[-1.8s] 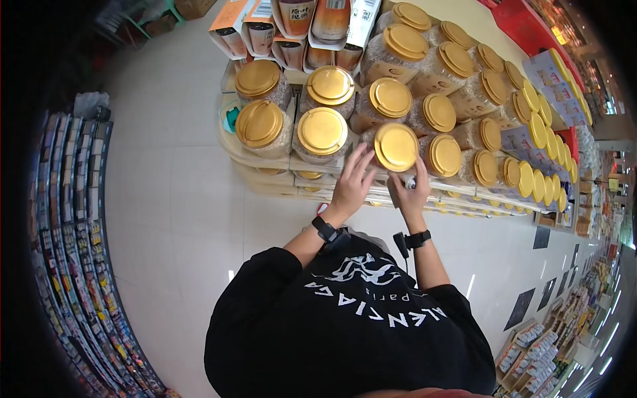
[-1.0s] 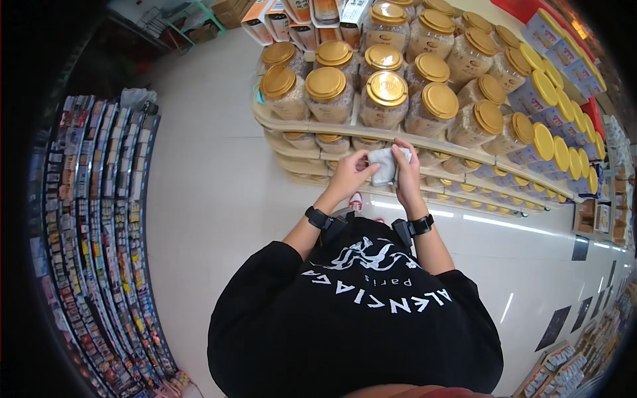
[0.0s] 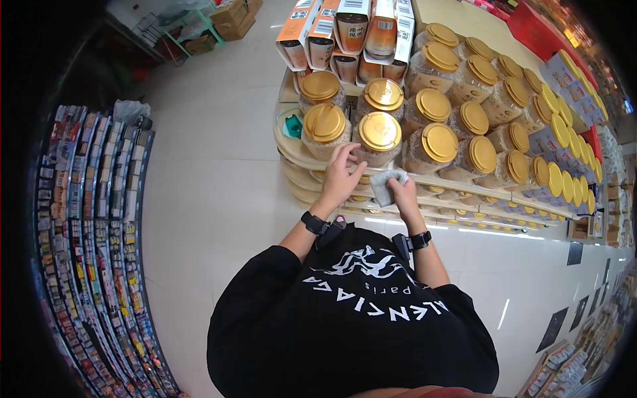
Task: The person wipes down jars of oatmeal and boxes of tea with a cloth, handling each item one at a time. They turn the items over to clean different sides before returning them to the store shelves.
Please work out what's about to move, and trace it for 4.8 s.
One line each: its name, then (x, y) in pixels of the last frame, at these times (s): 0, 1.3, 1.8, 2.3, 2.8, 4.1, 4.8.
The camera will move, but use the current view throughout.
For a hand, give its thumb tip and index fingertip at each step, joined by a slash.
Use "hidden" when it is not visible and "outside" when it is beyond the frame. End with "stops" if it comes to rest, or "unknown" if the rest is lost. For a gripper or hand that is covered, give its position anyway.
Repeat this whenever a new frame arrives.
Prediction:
light grey cleaning cloth: (386, 185) (390, 187) (426, 206) (409, 242) (427, 229) (459, 264) (442, 273)
gold-lidded jar of dark rye flakes: (377, 140) (380, 154) (375, 166) (382, 191) (381, 191) (408, 236) (411, 237)
left hand: (366, 165)/(359, 145) (381, 170)/(369, 126) (374, 197)/(359, 128) (366, 209)/(378, 132) (369, 205)/(368, 162) (422, 271)/(396, 212) (424, 281)/(391, 219)
right hand: (388, 181)/(386, 178) (390, 180)/(402, 152) (429, 193)/(431, 171) (420, 206)/(398, 194) (437, 204)/(425, 201) (444, 267)/(463, 247) (431, 277)/(447, 260)

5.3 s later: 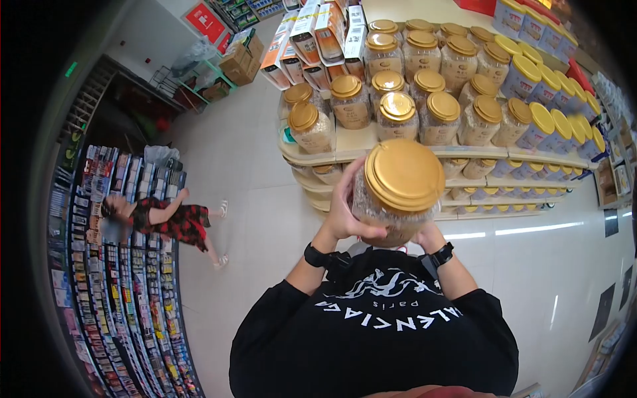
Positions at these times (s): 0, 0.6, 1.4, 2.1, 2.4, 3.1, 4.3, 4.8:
light grey cleaning cloth: hidden hidden (409, 189) (429, 181) (435, 168) (411, 180) hidden (414, 172)
gold-lidded jar of dark rye flakes: (396, 193) (408, 167) (362, 158) (383, 169) (391, 181) (373, 174) (400, 157) (387, 160)
left hand: (386, 234)/(367, 153) (405, 226)/(369, 148) (341, 179)/(354, 150) (378, 193)/(359, 155) (394, 212)/(365, 160) (381, 201)/(346, 157) (393, 201)/(353, 146) (370, 197)/(373, 155)
right hand: (412, 193)/(390, 192) (420, 184)/(402, 177) (400, 202)/(401, 175) (424, 181)/(408, 170) (428, 169)/(431, 149) (402, 186)/(404, 167) (425, 178)/(402, 170) (407, 186)/(413, 143)

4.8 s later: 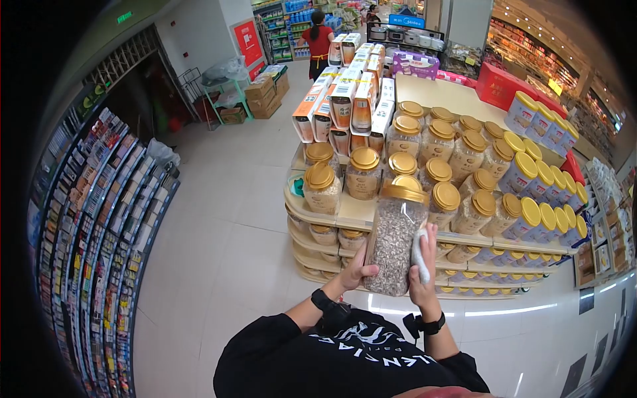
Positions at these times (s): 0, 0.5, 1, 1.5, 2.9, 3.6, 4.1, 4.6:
light grey cleaning cloth: (420, 255) (409, 243) (401, 249) (395, 255) hidden hidden hidden hidden
gold-lidded jar of dark rye flakes: (397, 240) (379, 228) (384, 210) (375, 217) (370, 208) (364, 204) (361, 200) (362, 193)
left hand: (376, 269)/(382, 231) (348, 254)/(359, 218) (368, 234)/(346, 194) (355, 205)/(358, 194) (351, 211)/(345, 184) (350, 222)/(339, 194) (325, 277)/(322, 260) (304, 274)/(302, 258)
right hand: (412, 265)/(424, 231) (401, 242)/(401, 229) (405, 227)/(395, 214) (394, 230)/(394, 225) (370, 214)/(380, 195) (365, 215)/(372, 192) (367, 213)/(375, 191) (354, 209)/(369, 190)

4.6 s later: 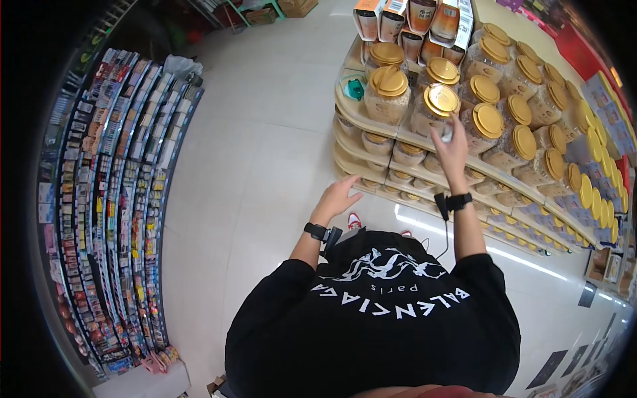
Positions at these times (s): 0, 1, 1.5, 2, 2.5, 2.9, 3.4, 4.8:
light grey cleaning cloth: hidden (377, 133) (391, 120) (373, 125) (358, 93) (301, 74) (315, 91) (331, 145)
gold-lidded oatmeal jar with raised handle: (387, 95) (387, 95) (385, 96) (378, 100) (327, 62) (335, 71) (318, 95) (318, 98)
left hand: (362, 195)/(360, 175) (362, 134)/(370, 128) (376, 110)/(369, 79) (368, 111)/(374, 75) (300, 71)/(329, 48) (310, 70)/(331, 60) (296, 94)/(327, 71) (291, 107)/(324, 69)
right hand: (433, 130)/(453, 112) (383, 132)/(380, 128) (400, 114)/(413, 96) (385, 121)/(407, 97) (356, 97)/(383, 81) (292, 97)/(296, 72) (311, 95)/(326, 79) (344, 132)/(353, 125)

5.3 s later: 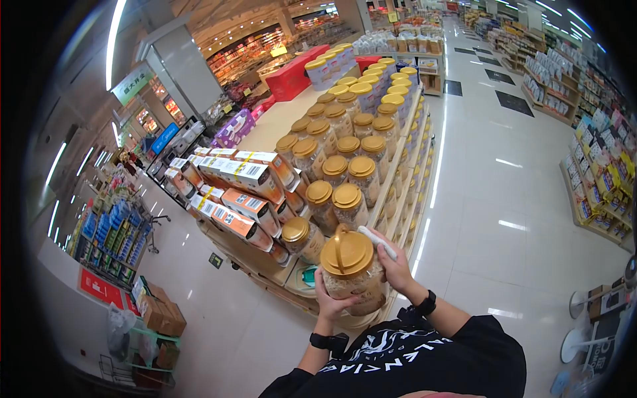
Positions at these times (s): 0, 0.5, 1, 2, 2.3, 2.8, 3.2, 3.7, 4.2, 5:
light grey cleaning cloth: (377, 242) (376, 265) (375, 266) (374, 269) (361, 275) (357, 253) (362, 252) (367, 250) (372, 249) (358, 274)
gold-lidded oatmeal jar with raised handle: (352, 273) (328, 262) (354, 277) (329, 272) (320, 276) (338, 286) (339, 285) (345, 271) (348, 287) (313, 280)
left hand: (357, 296)/(328, 265) (323, 277)/(306, 258) (339, 301)/(333, 261) (338, 302)/(305, 270) (318, 300)/(304, 272) (327, 308)/(324, 277) (321, 315)/(316, 277) (337, 295)/(311, 266) (350, 305)/(325, 272) (320, 297)/(291, 279)
right hand: (377, 245)/(367, 233) (374, 273)/(369, 258) (369, 278)/(351, 286) (367, 273)/(360, 267) (358, 286)/(354, 264) (353, 262)/(346, 250) (361, 283)/(349, 287) (372, 268)/(356, 269) (368, 251)/(358, 248) (358, 285)/(353, 270)

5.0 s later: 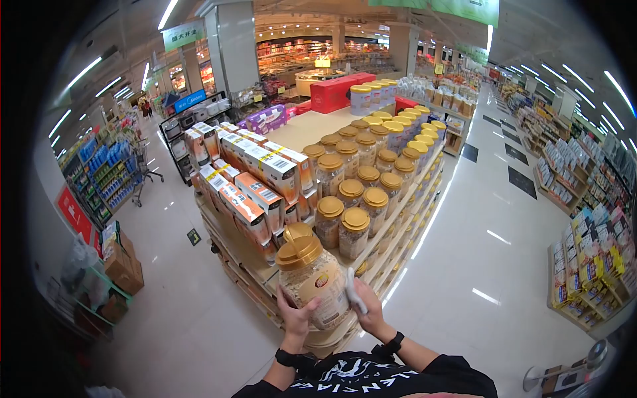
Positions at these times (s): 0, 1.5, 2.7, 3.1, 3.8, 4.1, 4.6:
light grey cleaning cloth: (354, 291) (338, 267) hidden hidden (347, 246) (345, 243) (348, 259)
gold-lidded oatmeal jar with raised handle: (315, 283) (314, 290) (345, 290) (342, 295) (329, 267) (326, 259) (317, 261)
left hand: (318, 300)/(291, 276) (284, 299)/(313, 286) (338, 324)/(317, 273) (342, 321)/(320, 278) (334, 282)/(304, 260) (333, 276)/(306, 253) (329, 277)/(298, 259)
right hand: (351, 301)/(351, 286) (334, 275)/(332, 254) (365, 278)/(354, 274) (369, 275)/(360, 272) (348, 247)/(338, 248) (345, 243)/(337, 243) (351, 257)/(349, 255)

